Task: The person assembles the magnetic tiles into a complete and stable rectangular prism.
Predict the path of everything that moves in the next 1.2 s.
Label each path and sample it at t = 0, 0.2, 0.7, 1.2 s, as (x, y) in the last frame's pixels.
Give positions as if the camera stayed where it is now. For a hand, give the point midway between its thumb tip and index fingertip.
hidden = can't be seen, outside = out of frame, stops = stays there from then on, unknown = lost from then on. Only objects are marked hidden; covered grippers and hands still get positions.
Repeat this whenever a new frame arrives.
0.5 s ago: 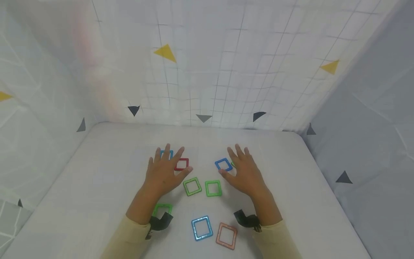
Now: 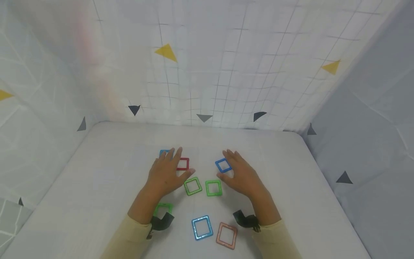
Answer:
right hand: (225, 163) (225, 164) (224, 169) (223, 172)

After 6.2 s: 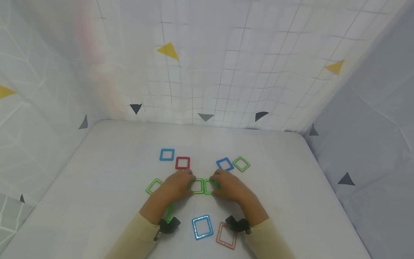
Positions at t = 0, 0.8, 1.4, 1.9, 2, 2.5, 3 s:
left hand: (199, 188) (199, 188) (199, 187) (200, 186) (200, 186) (192, 185) (187, 184)

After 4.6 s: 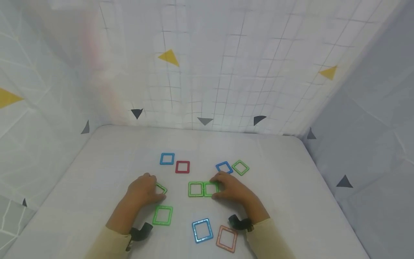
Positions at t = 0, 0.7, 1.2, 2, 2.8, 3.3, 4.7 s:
green square magnetic tile: (158, 191) (159, 190) (164, 188) (180, 185) (180, 185) (182, 185) (188, 186)
left hand: (164, 193) (164, 194) (170, 191) (186, 186) (188, 185) (189, 186) (193, 186)

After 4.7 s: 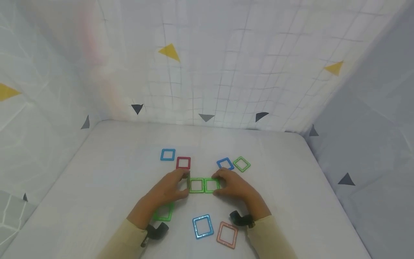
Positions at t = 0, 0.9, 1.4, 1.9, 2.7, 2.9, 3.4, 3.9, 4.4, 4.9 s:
light blue square magnetic tile: (203, 227) (203, 227) (203, 227) (203, 227) (203, 220) (202, 216) (204, 206) (209, 195) (211, 190) (211, 189)
right hand: (216, 186) (218, 183) (213, 190) (207, 210) (206, 212) (206, 209) (209, 200) (216, 191) (219, 187) (218, 186)

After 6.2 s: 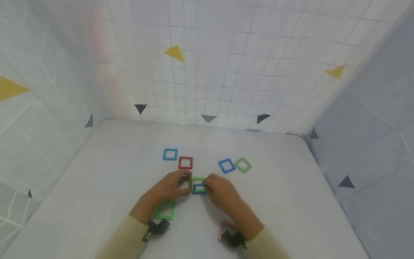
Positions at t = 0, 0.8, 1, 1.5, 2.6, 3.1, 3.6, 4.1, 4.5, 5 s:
orange square magnetic tile: (228, 234) (228, 234) (228, 234) (228, 234) (228, 234) (228, 234) (228, 230) (228, 219) (227, 209) (227, 203)
right hand: (208, 187) (206, 188) (206, 188) (206, 189) (224, 212) (228, 222) (231, 224) (231, 212) (231, 203) (231, 197)

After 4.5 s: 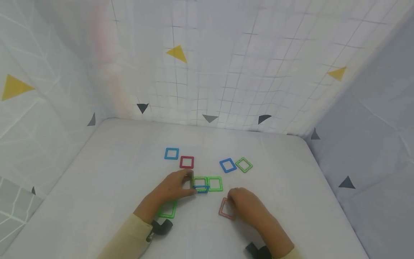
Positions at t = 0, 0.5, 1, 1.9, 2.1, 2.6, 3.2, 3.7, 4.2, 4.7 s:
orange square magnetic tile: (228, 209) (228, 203) (228, 194) (221, 189) (219, 190) (217, 190) (216, 190) (216, 190) (216, 192) (214, 198)
right hand: (233, 202) (232, 196) (232, 190) (224, 188) (222, 188) (219, 189) (217, 189) (236, 174) (239, 170) (238, 169)

